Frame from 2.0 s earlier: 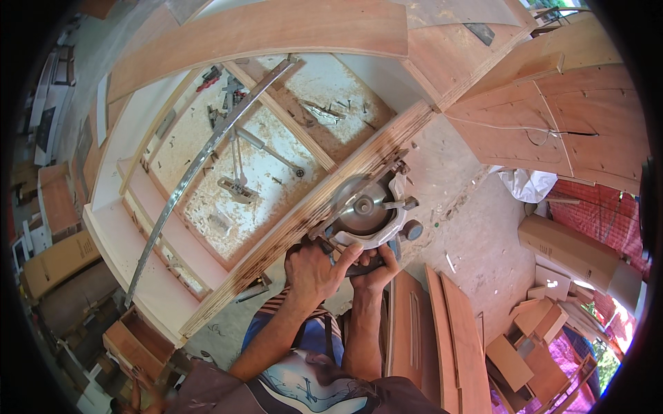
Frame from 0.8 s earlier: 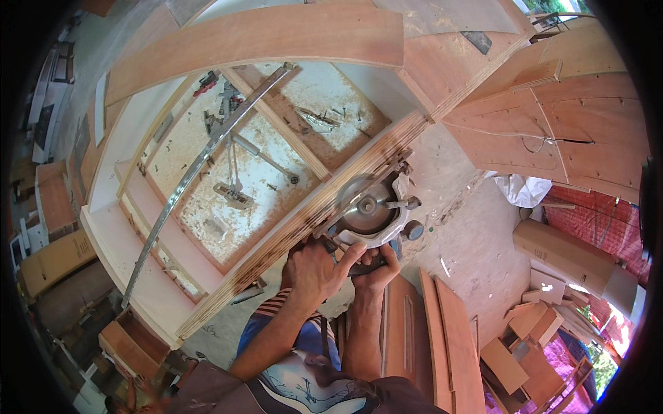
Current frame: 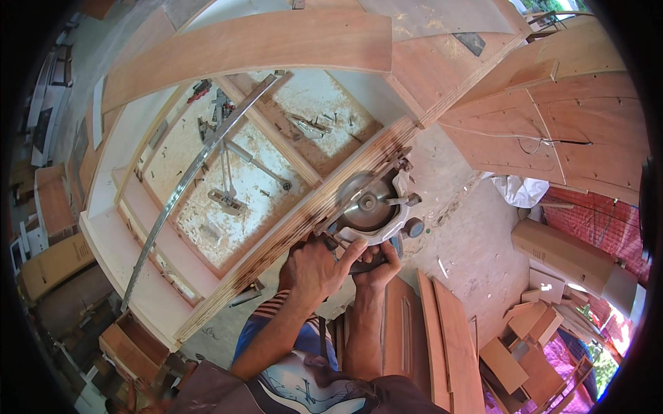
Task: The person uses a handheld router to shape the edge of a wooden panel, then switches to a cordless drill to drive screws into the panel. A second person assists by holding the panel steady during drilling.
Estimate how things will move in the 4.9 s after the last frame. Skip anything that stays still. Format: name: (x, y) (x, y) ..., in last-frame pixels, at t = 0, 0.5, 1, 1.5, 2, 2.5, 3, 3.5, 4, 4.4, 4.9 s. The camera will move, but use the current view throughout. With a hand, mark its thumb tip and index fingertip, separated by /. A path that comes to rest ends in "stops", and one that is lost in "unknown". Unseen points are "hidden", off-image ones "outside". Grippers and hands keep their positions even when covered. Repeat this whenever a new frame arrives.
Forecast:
cordless circular saw: (370, 214) (380, 204) (388, 194) (395, 187) (403, 179) (406, 175) (410, 172) (412, 169) (408, 171) (406, 213) (364, 250)
left hand: (361, 244)/(331, 236) (371, 234)/(336, 232) (384, 220)/(347, 218) (392, 214)/(352, 214) (401, 205)/(361, 204) (407, 201)/(361, 204) (411, 195)/(366, 204) (413, 192)/(367, 209) (410, 196)/(366, 209) (405, 244)/(364, 245) (363, 284)/(332, 266)
right hand: (388, 239)/(379, 246) (397, 231)/(389, 239) (404, 222)/(398, 222) (412, 216)/(406, 218) (419, 208)/(412, 210) (422, 205)/(417, 204) (426, 201)/(421, 198) (426, 199)/(421, 193) (426, 203)/(420, 199) (426, 249)/(421, 239) (391, 282)/(385, 271)

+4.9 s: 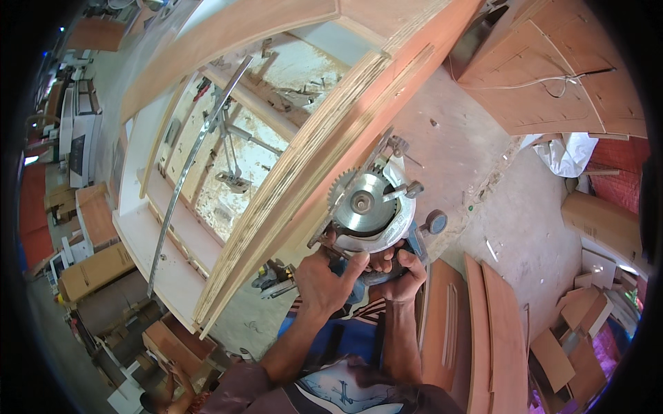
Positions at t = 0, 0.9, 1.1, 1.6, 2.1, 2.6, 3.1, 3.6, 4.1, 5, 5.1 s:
cordless circular saw: (369, 217) (347, 199) (346, 199) (347, 199) (347, 197) (349, 197) stops
black battery pack: hidden hidden hidden hidden hidden hidden (297, 258) (295, 249) (295, 243) stops
left hand: (364, 255)/(337, 238) (333, 229)/(318, 227) (334, 227)/(316, 225) (334, 228)/(315, 226) (332, 226)/(317, 222) (336, 235)/(311, 219) (310, 248)/(301, 229) (314, 243)/(307, 230) (316, 238)/(308, 225) stops
right hand: (405, 254)/(398, 241) (384, 226)/(374, 234) (383, 224)/(374, 232) stops

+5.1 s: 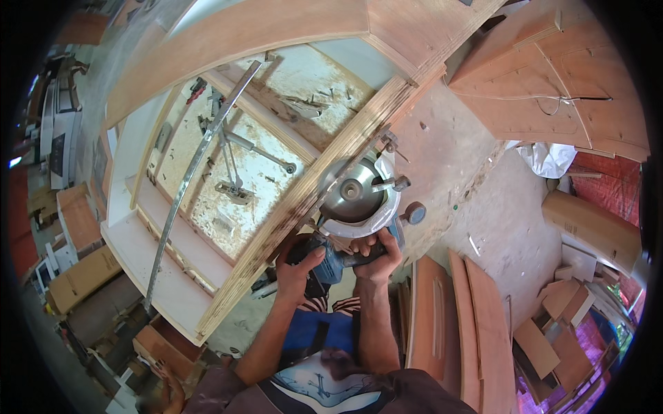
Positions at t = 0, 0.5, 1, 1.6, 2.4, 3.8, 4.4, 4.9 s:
cordless circular saw: (358, 207) (370, 204) (371, 203) (372, 208) (374, 207) stops

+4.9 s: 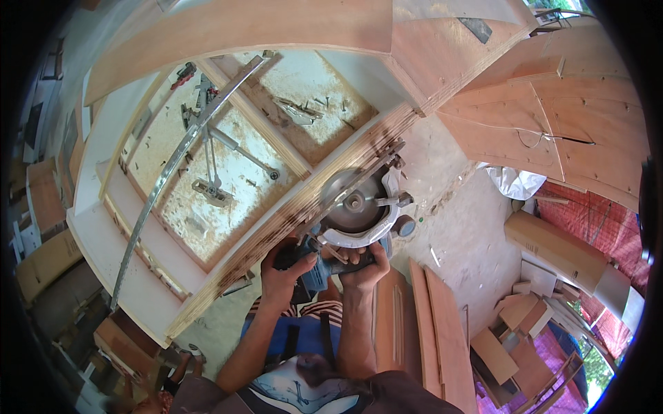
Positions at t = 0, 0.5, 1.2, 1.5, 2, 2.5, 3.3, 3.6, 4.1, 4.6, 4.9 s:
cordless circular saw: (357, 218) (360, 217) (361, 214) (361, 215) (361, 219) (363, 217) (370, 210) (372, 206) (369, 195) (383, 255) (382, 264)
black battery pack: (291, 262) (294, 261) (294, 259) (295, 259) (294, 262) (295, 259) (302, 254) (306, 249) (311, 252) (329, 294) (336, 289)
left hand: (312, 257)/(298, 242) (315, 257)/(301, 241) (315, 254)/(303, 238) (316, 255)/(303, 239) (316, 255)/(302, 238) (319, 253)/(306, 237) (323, 250)/(309, 234) (328, 242)/(315, 228) (330, 237)/(316, 222) (347, 287)/(335, 269) (327, 279)/(317, 258)
right hand: (375, 242)/(366, 246) (378, 240)/(368, 244) (379, 238)/(370, 242) (379, 237)/(370, 243) (378, 240)/(369, 244) (379, 240)/(370, 243) (385, 234)/(376, 237) (390, 227)/(382, 230) (393, 225)/(386, 218) (395, 285)/(390, 275) (382, 287)/(382, 284)

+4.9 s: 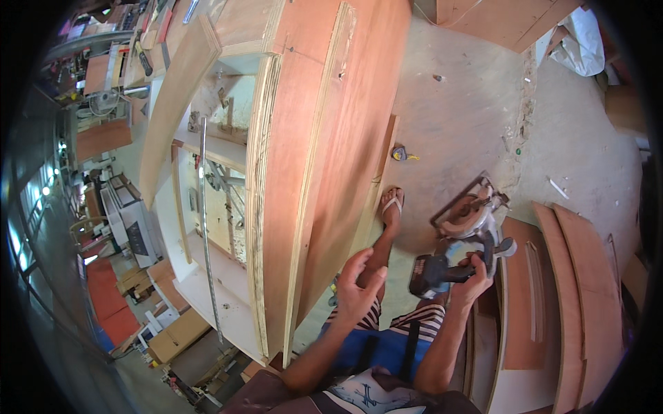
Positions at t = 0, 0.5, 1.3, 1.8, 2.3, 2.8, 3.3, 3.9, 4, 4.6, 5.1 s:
cordless circular saw: (468, 228) (506, 240) (521, 254) hidden hidden outside outside outside outside outside outside
black battery pack: (421, 276) (460, 276) (485, 319) (496, 229) outside outside outside outside outside (254, 278) (220, 266)
left hand: (385, 270)/(370, 249) (352, 140)/(335, 99) (341, 306)/(302, 296) (354, 299)/(356, 301) (401, 297)/(405, 294) (306, 153)/(302, 152) outside outside outside (232, 292)/(237, 253) (216, 301)/(221, 241)
right hand: (477, 257)/(477, 253) (505, 259)/(507, 258) (526, 266)/(529, 260) unknown

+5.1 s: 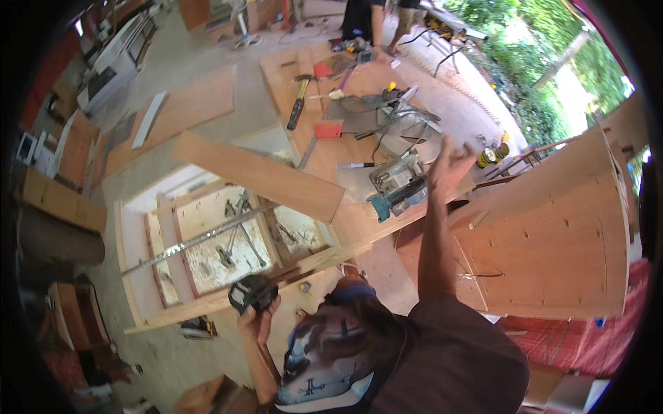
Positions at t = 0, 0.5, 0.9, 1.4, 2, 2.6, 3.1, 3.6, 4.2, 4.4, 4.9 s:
black battery pack: (253, 294) (296, 265) (291, 346) (350, 387) (327, 369) (264, 297) (254, 332) (241, 331) (239, 313) (291, 308) hidden
gray and yellow cordless drill: (349, 46) (349, 46) (349, 46) (351, 44) (353, 45) (400, 20) (278, 261) (231, 400) hidden outside (425, 273)
left hand: (250, 308)/(252, 280) (278, 274)/(289, 254) (271, 355)/(276, 343) (313, 383)/(322, 379) (312, 373)/(315, 367) (255, 318)/(250, 291) (241, 358)/(245, 318) (201, 338)/(224, 309) (191, 281)/(236, 237) (243, 283)/(304, 236) (329, 113)/(325, 115)
right hand: (445, 137)/(462, 145) (408, 68)/(418, 65) (376, 61)/(382, 57) (354, 63)/(361, 54) (360, 50)/(366, 49) (398, 37)/(394, 42) (306, 228)/(305, 191) (282, 331)/(260, 292) (331, 356)/(343, 278) (419, 365)/(435, 302) (405, 291)/(409, 274)

